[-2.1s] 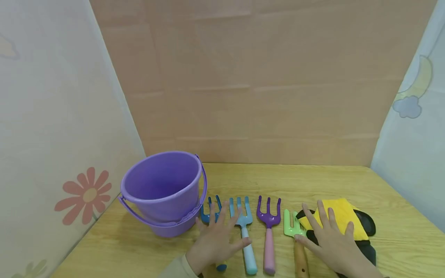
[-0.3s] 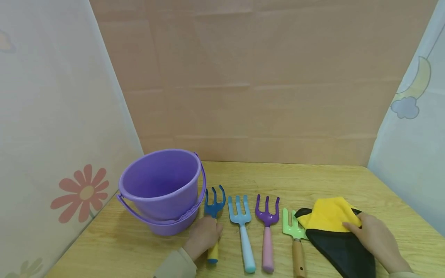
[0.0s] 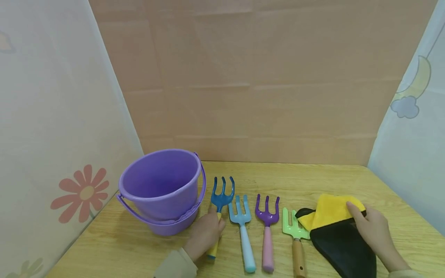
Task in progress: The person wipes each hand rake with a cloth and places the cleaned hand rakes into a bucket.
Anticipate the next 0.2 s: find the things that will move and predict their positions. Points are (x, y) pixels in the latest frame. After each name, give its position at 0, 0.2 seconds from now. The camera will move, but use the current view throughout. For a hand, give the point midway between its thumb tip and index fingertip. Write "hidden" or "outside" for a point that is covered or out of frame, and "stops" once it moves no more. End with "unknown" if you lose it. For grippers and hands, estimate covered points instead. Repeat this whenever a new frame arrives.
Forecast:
right hand: (360, 215) (368, 199)

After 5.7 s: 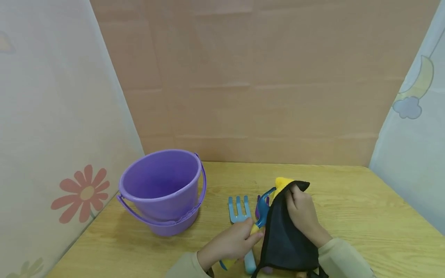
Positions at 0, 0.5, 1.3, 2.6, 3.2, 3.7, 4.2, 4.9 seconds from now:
dark blue hand rake with yellow handle: (264, 212) (264, 211) (257, 208) (262, 221) (263, 223) (263, 224) (262, 223) (260, 219)
yellow and black cloth: (285, 226) (286, 227) (287, 213) (279, 217) (278, 216) (279, 219) (280, 220) (282, 213)
left hand: (263, 241) (263, 240) (255, 234) (266, 242) (265, 246) (266, 246) (265, 247) (260, 242)
right hand: (292, 195) (294, 195) (296, 193) (270, 192) (275, 197) (278, 198) (278, 197) (288, 186)

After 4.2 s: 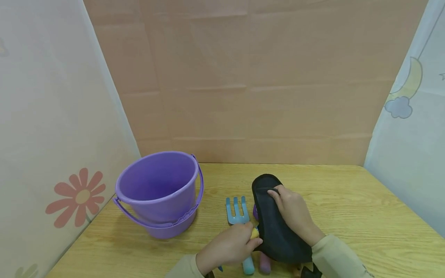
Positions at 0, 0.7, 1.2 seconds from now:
dark blue hand rake with yellow handle: (260, 223) (257, 219) (253, 204)
yellow and black cloth: (277, 219) (279, 212) (286, 207)
left hand: (263, 247) (258, 242) (250, 227)
right hand: (275, 196) (284, 186) (302, 178)

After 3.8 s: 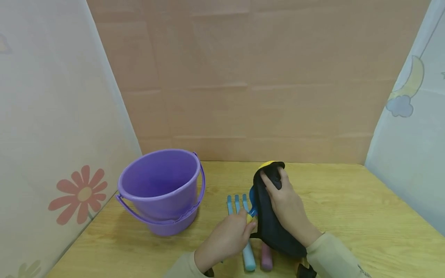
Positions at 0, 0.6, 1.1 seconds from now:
yellow and black cloth: (275, 211) (282, 217) (288, 209)
right hand: (268, 181) (283, 183) (305, 174)

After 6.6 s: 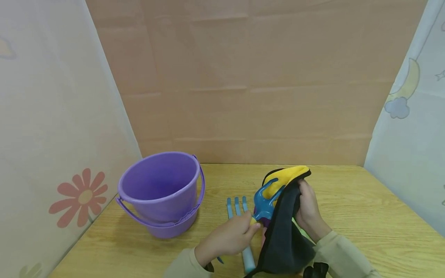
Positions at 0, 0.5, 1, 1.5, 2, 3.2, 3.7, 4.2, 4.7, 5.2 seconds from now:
yellow and black cloth: (284, 220) (288, 216) (283, 220) (281, 220) (282, 220) (282, 220) (283, 221) (285, 220) (276, 223) (275, 223)
left hand: (261, 233) (258, 233) (259, 229) (258, 230) (259, 232) (259, 233) (260, 233) (258, 227) stops
right hand: (299, 179) (310, 174) (296, 182) (291, 185) (294, 191) (288, 182) (286, 182) (301, 175) (281, 188) (285, 187)

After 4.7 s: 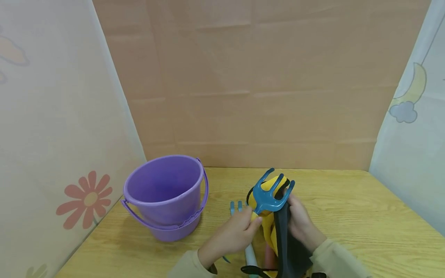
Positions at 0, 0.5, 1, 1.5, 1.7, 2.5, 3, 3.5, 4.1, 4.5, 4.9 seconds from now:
dark blue hand rake with yellow handle: (266, 202) (268, 204) (268, 208) (264, 211) (262, 210) (194, 159) (175, 167) (175, 175) (175, 184) (176, 189) hidden
left hand: (263, 226) (265, 229) (264, 233) (260, 234) (257, 231) (188, 182) (163, 186) (162, 189) (166, 187) (168, 188) (170, 191)
right hand: (285, 192) (289, 190) (297, 186) (300, 185) (302, 183) (305, 186) (304, 188) (303, 188) (302, 190) stops

